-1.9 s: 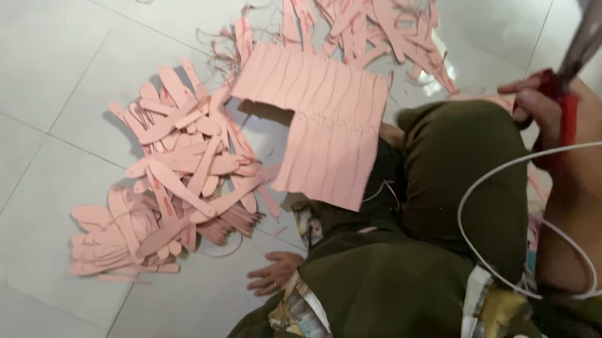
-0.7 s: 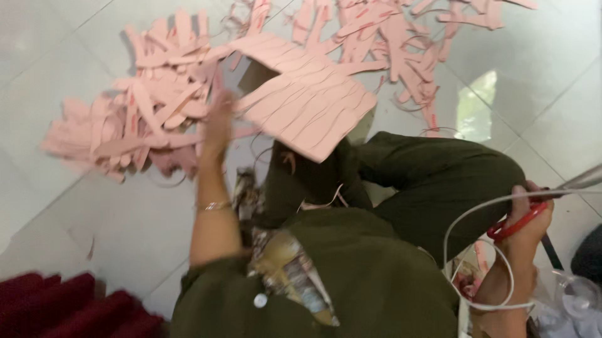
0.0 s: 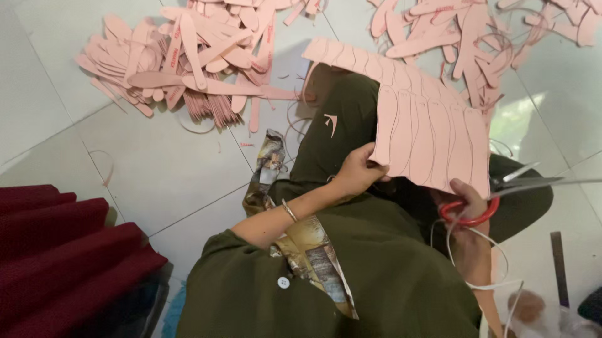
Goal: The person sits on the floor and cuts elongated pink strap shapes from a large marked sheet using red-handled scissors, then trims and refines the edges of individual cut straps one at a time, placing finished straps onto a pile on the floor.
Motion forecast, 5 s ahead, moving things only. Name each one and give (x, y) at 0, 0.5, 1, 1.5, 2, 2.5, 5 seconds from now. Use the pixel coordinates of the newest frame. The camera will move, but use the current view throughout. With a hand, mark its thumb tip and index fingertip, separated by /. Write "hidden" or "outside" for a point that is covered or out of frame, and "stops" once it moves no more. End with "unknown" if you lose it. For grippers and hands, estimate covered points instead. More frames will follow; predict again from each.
large pink marked sheet: (419, 113) (464, 103) (527, 89) outside outside outside (569, 161)
red-handled scissors: (496, 191) (545, 202) outside outside outside outside outside
left hand: (391, 166)/(394, 153) outside outside outside outside outside unknown

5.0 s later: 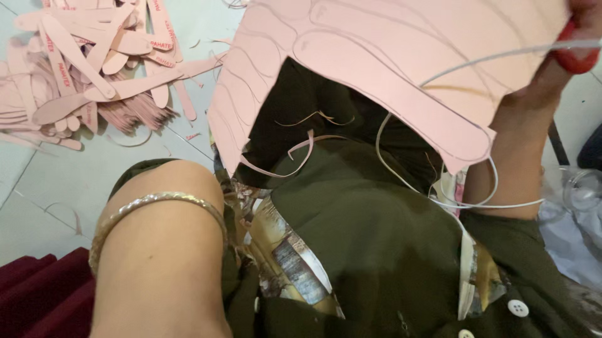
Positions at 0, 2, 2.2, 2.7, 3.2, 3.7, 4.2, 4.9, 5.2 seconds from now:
large pink marked sheet: (376, 47) (262, 23) (262, 23) (271, 22) (288, 23) (244, 36) (255, 26) (143, 44) (164, 64)
red-handled scissors: (578, 47) (427, 17) (393, 32) (395, 19) (510, 20) (397, 81) (426, 48) (374, 76) (362, 92)
right hand: (578, 19)/outside (406, 1)/(385, 14) (373, 28)/(357, 35) (358, 48)/(368, 49) (469, 35)/(479, 28) (385, 110)/(376, 103) (382, 65)/(385, 70) (356, 109)/(350, 81) (345, 127)/(343, 98)

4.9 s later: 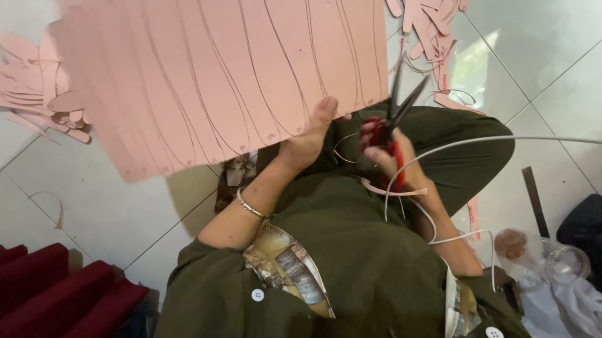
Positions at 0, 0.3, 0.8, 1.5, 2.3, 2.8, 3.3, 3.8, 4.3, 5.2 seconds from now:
large pink marked sheet: (226, 70) (222, 86) (258, 89) (249, 92) (254, 90) (262, 84) (272, 85) (222, 65) (218, 69) (262, 71)
red-handled scissors: (389, 127) (378, 139) (379, 146) (380, 151) (388, 162) (386, 165) (389, 168) (375, 155) (387, 153) (394, 138)
left hand: (330, 108)/(331, 102) (353, 117)/(369, 128) (358, 133)/(375, 137) (361, 143)/(372, 150) (365, 156)/(374, 156) (361, 162)/(366, 153) (356, 181)/(360, 164) (289, 131)/(292, 118) (301, 125)/(301, 119) (318, 156)/(322, 152)
right hand: (369, 152)/(367, 127) (358, 167)/(358, 141) (368, 162)/(361, 151) (367, 169)/(361, 166) (371, 172)/(367, 166) (367, 174)/(364, 175) (368, 174)/(368, 179) (370, 177)/(361, 166) (396, 162)/(371, 172) (411, 149)/(372, 158)

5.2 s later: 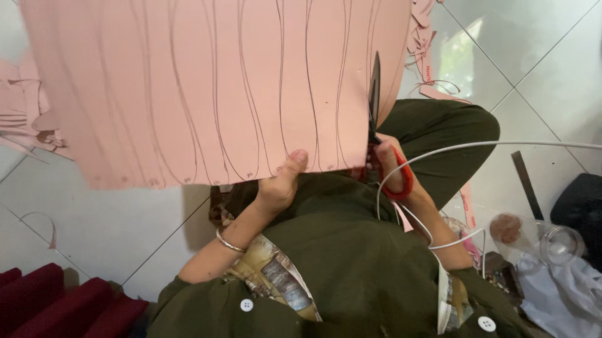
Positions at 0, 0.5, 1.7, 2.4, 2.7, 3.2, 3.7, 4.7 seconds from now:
large pink marked sheet: (226, 80) (267, 87) (216, 104) (235, 102) (229, 109) (234, 106) (243, 109) (157, 92)
red-handled scissors: (374, 136) (379, 132) (381, 134) (393, 90) (389, 64) (397, 51) (411, 39) (367, 129)
left hand: (301, 158)/(305, 154) (306, 162)/(311, 156) (320, 177)/(324, 172) (328, 183)/(326, 175) (335, 183)/(332, 172) (334, 183)/(333, 171) (336, 188)/(336, 174) (290, 117)/(293, 113)
right hand: (390, 146)/(355, 156) (366, 158)/(353, 150) (355, 142)/(350, 145) (351, 115)/(341, 113) (346, 105)/(335, 103) (349, 101)/(336, 99) (351, 96)/(336, 95) (361, 151)/(350, 139)

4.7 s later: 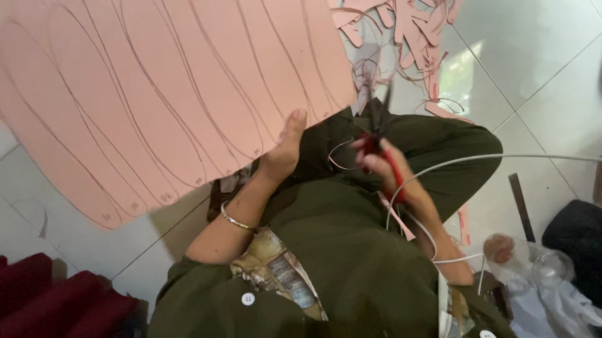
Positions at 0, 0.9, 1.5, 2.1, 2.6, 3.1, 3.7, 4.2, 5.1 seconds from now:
large pink marked sheet: (174, 84) (205, 86) (206, 95) (240, 94) (238, 92) (241, 103) (223, 96) (252, 93) (233, 96)
red-handled scissors: (376, 139) (369, 158) (370, 159) (375, 155) (372, 159) (366, 160) (380, 165) (387, 164) (380, 155)
left hand: (301, 120)/(304, 117) (328, 139)/(330, 135) (332, 149)/(334, 146) (333, 169)/(337, 160) (314, 156)/(317, 153) (308, 155)/(311, 152) (320, 165)/(321, 178) (319, 162)/(325, 163) (325, 156)/(332, 145)
right hand: (369, 160)/(358, 147) (350, 175)/(355, 180) (351, 174)/(352, 181) (358, 169)/(358, 179) (362, 185)/(345, 176) (363, 175)/(346, 176) (363, 177)/(358, 182) (376, 184)/(361, 180) (363, 160)/(359, 173)

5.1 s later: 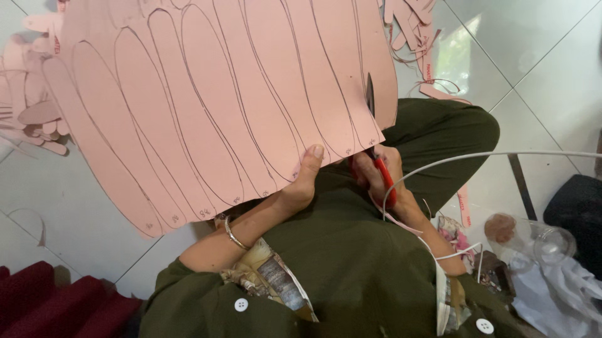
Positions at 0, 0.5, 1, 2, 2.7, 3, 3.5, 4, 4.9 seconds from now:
large pink marked sheet: (221, 94) (212, 98) (223, 101) (139, 93) (203, 73) (205, 79) (208, 68) (252, 89) (223, 98)
red-handled scissors: (374, 146) (378, 148) (383, 141) (370, 149) (373, 119) (375, 121) (376, 124) (384, 121) (382, 148)
left hand: (318, 150)/(325, 139) (321, 154)/(327, 150) (325, 158)/(329, 147) (261, 112)/(258, 96) (304, 131)/(308, 122) (306, 139)/(310, 134) (297, 126)/(305, 119) (316, 147)/(328, 138) (330, 150)/(336, 145)
right hand: (358, 152)/(354, 165) (360, 151)/(356, 165) (360, 150)/(356, 157) (374, 158)/(358, 161) (388, 126)/(356, 140) (407, 114)/(362, 153) (410, 122)/(361, 152) (372, 139)/(359, 138) (357, 123)/(351, 131)

